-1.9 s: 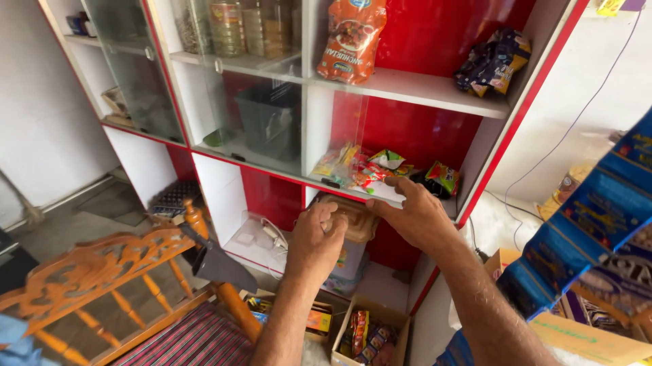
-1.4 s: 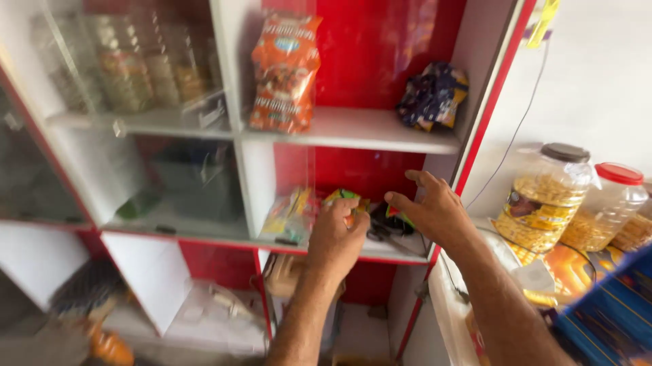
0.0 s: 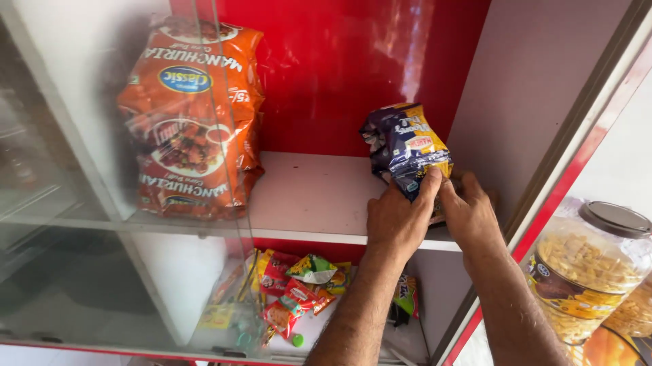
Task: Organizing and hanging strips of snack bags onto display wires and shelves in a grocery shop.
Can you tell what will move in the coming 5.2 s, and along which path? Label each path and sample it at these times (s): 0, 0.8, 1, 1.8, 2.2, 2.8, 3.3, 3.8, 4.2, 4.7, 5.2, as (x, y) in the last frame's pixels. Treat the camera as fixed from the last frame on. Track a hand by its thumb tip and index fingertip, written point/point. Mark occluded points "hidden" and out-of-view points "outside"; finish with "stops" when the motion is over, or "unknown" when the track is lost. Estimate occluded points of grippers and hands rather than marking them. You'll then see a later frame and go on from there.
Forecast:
navy and yellow Moong Dal snack bag strip: (407, 148) (340, 359) outside hidden hidden hidden hidden hidden hidden hidden hidden
left hand: (438, 173)/(413, 180) outside/(297, 321) outside unknown
right hand: (443, 177)/(447, 177) outside/(390, 343) outside unknown

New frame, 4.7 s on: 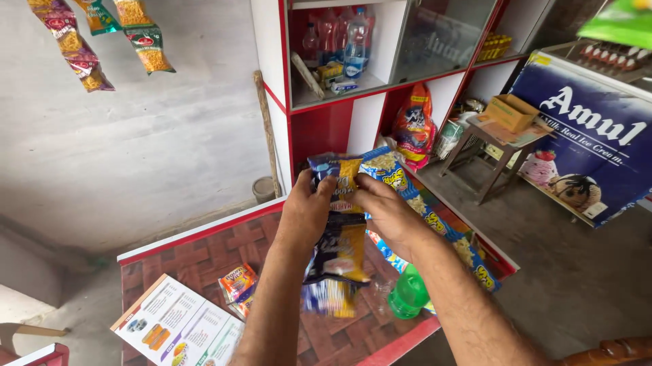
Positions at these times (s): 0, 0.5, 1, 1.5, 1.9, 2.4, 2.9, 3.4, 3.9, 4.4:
navy and yellow Moong Dal snack bag strip: (335, 232) (293, 247) (293, 247) hidden hidden hidden hidden hidden hidden hidden
left hand: (330, 177)/(314, 169) (371, 171)/(354, 162) (489, 198)/(481, 185) outside outside outside outside outside outside outside
right hand: (352, 192)/(348, 179) (384, 180)/(378, 168) (519, 217)/(520, 194) outside outside outside outside outside outside outside

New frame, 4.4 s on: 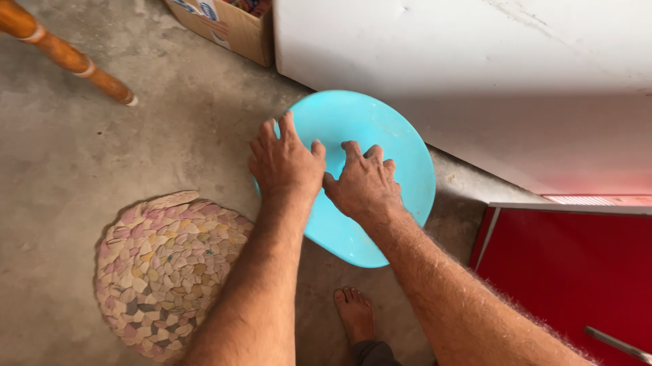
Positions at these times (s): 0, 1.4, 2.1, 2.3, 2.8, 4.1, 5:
plastic stool with turquoise seat: (346, 177) (346, 179) (286, 180) (234, 181) outside hidden hidden
left hand: (316, 144)/(284, 116) (350, 175)/(289, 104) (278, 179)/(157, 110) (199, 188)/outside unknown
right hand: (322, 179)/(349, 146) (351, 182)/(406, 144) (279, 179)/(353, 93) (189, 194)/(286, 34) unknown

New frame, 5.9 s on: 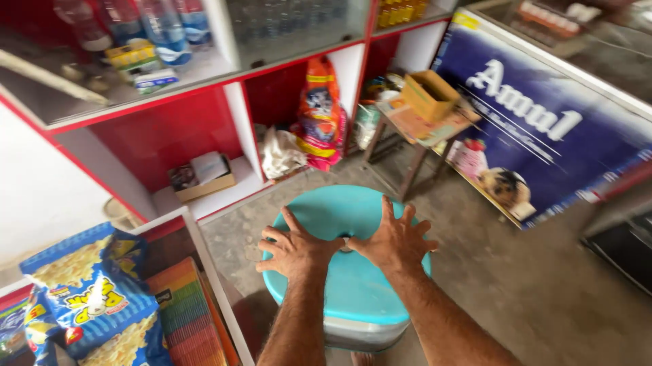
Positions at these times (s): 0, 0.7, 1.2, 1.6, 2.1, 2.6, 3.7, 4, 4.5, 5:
plastic stool with turquoise seat: (345, 254) (269, 163) (194, 144) (150, 152) (99, 177) (42, 196) (18, 238) (39, 254) (48, 253) (48, 253)
left hand: (350, 249)/(282, 209) (268, 159)/(200, 151) (193, 142)/(119, 150) (148, 153)/(72, 176) (96, 174)/(15, 210) (39, 196)/outside (22, 236)/outside (41, 254)/outside (15, 250)/outside outside
right hand: (345, 247)/(387, 199) (267, 156)/(281, 109) (193, 142)/(194, 95) (146, 151)/(134, 108) (97, 174)/(76, 136) (42, 189)/(22, 154) (23, 231)/(9, 203) (47, 240)/(35, 217) (7, 242)/outside outside

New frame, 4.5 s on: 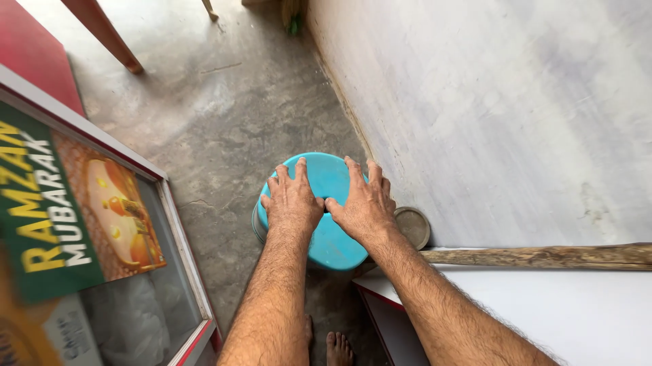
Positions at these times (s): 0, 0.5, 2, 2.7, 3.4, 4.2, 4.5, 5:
left hand: (320, 204)/(300, 162) (282, 211)/(242, 154) unknown
right hand: (328, 208)/(351, 160) (305, 213)/(322, 154) unknown

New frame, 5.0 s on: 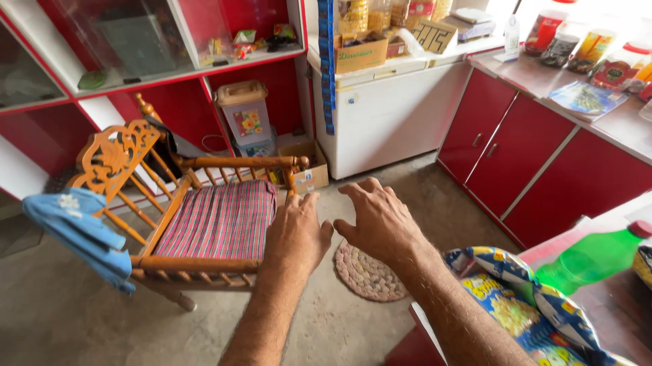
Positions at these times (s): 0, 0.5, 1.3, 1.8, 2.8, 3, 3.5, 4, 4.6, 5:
left hand: (329, 225)/(313, 196) (308, 172)/(299, 148) (299, 94)/(292, 85) (289, 69)/(281, 58) (284, 40)/(272, 28) (284, 37)/(272, 28) (263, 18)/(253, 9) (261, 23)/(251, 16) (278, 37)/(268, 28) (288, 45)/(276, 35)
right hand: (338, 225)/(344, 185) (313, 171)/(318, 146) (306, 87)/(311, 73) (296, 66)/(299, 48) (291, 30)/(289, 12) (288, 30)/(287, 14) (268, 12)/outside (268, 17)/outside (281, 27)/(281, 8) (294, 40)/(291, 23)

